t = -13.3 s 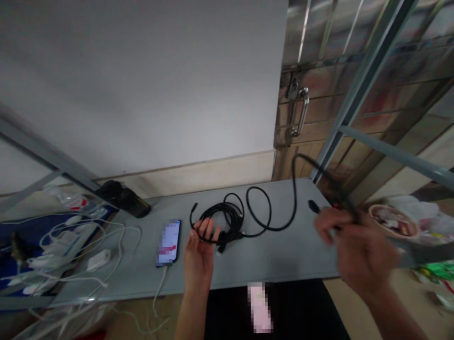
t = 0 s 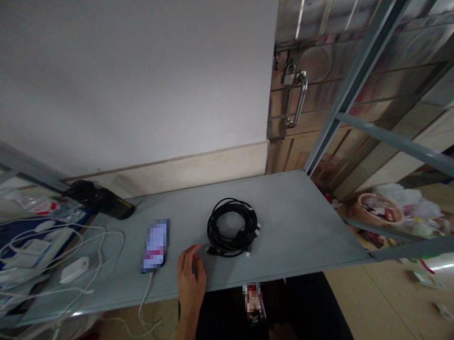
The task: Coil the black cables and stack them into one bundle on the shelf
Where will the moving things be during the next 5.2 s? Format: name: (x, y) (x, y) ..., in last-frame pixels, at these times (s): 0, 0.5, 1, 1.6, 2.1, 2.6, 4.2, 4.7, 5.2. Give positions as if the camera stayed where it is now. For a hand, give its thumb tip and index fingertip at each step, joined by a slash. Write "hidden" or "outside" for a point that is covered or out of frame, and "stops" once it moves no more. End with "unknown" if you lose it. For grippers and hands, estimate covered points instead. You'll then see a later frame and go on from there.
thin black cable: hidden hidden hidden hidden (277, 197) (398, 100) (240, 254) (222, 250) (218, 233)
left hand: (197, 257)/(200, 247) (197, 250)/(198, 241) (242, 230)/(239, 220) (206, 252)/(208, 244) (204, 268)/(206, 260) (209, 278)/(213, 265) (200, 264)/(210, 252) (206, 276)/(198, 264) (201, 248)/(193, 235)

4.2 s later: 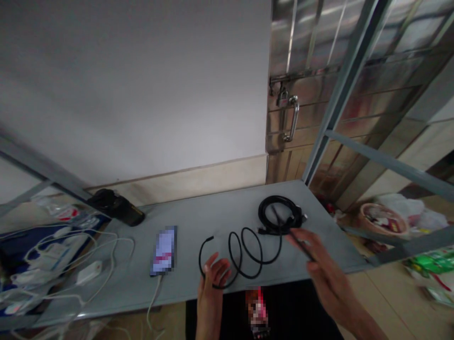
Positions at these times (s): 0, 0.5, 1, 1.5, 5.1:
thin black cable: (243, 253) (225, 253) (222, 236) (222, 230) (216, 227)
left hand: (207, 264)/(216, 255) (212, 278)/(205, 267) (207, 249)/(200, 238) (222, 254)/(223, 245) (242, 282)/(246, 265)
right hand: (290, 268)/(274, 246) (223, 285)/(214, 270) (220, 262)/(215, 254) (251, 243)/(245, 234) (336, 233)/(308, 237)

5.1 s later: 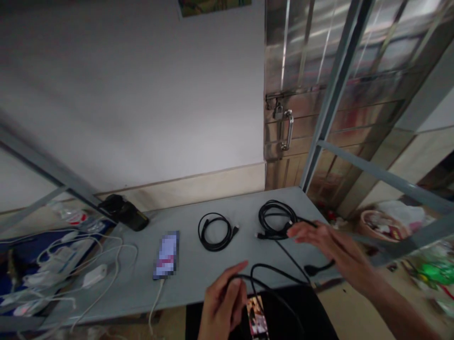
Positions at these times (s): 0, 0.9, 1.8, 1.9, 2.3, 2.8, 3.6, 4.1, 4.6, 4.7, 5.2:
black cable: (273, 279) (273, 258) (215, 233) stops
black cable: hidden hidden hidden hidden hidden (277, 216) (301, 205) (263, 268) (272, 254) (275, 253) (270, 253)
left hand: (240, 278)/(244, 264) (255, 281)/(247, 266) (206, 230)/(201, 231) (207, 233)/(194, 231) (215, 237)/(216, 229) (226, 242)/(226, 236) (231, 251)/(229, 244) (269, 286)/(269, 274) (187, 277)/(189, 267) (166, 281)/(171, 271) (174, 279)/(181, 270)
right hand: (321, 231)/(299, 237) (278, 261)/(269, 269) (226, 250)/(223, 242) (229, 251)/(223, 240) (265, 237)/(264, 225) (274, 230)/(274, 227) (314, 209)/(311, 210) (283, 279)/(271, 265) (363, 255)/(351, 246) (381, 254)/(369, 249) (375, 261)/(358, 248)

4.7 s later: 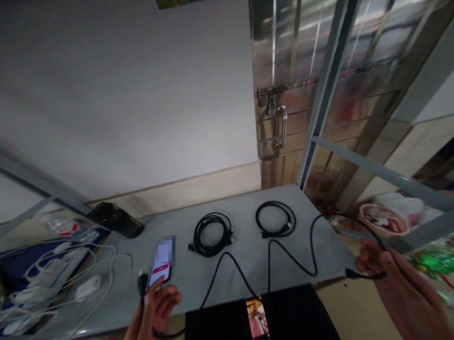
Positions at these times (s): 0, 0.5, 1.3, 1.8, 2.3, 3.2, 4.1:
black cable: (270, 260) (265, 260) (245, 284) (247, 271) (226, 252) (213, 237) (213, 229)
black cable: (275, 219) (275, 219) (275, 219) (275, 219) (275, 219) (278, 220) (287, 228)
left hand: (155, 297)/(162, 283) (165, 292)/(175, 279) (235, 277)/(246, 267) (220, 273)/(234, 274) (211, 252)/(214, 249) (215, 287)/(216, 272) (217, 244)/(213, 234)
right hand: (381, 256)/(368, 251) (374, 266)/(356, 251) (266, 320)/(255, 317) (267, 312)/(282, 263) (240, 258)/(238, 254) (282, 238)/(283, 236) (282, 248)/(283, 248)

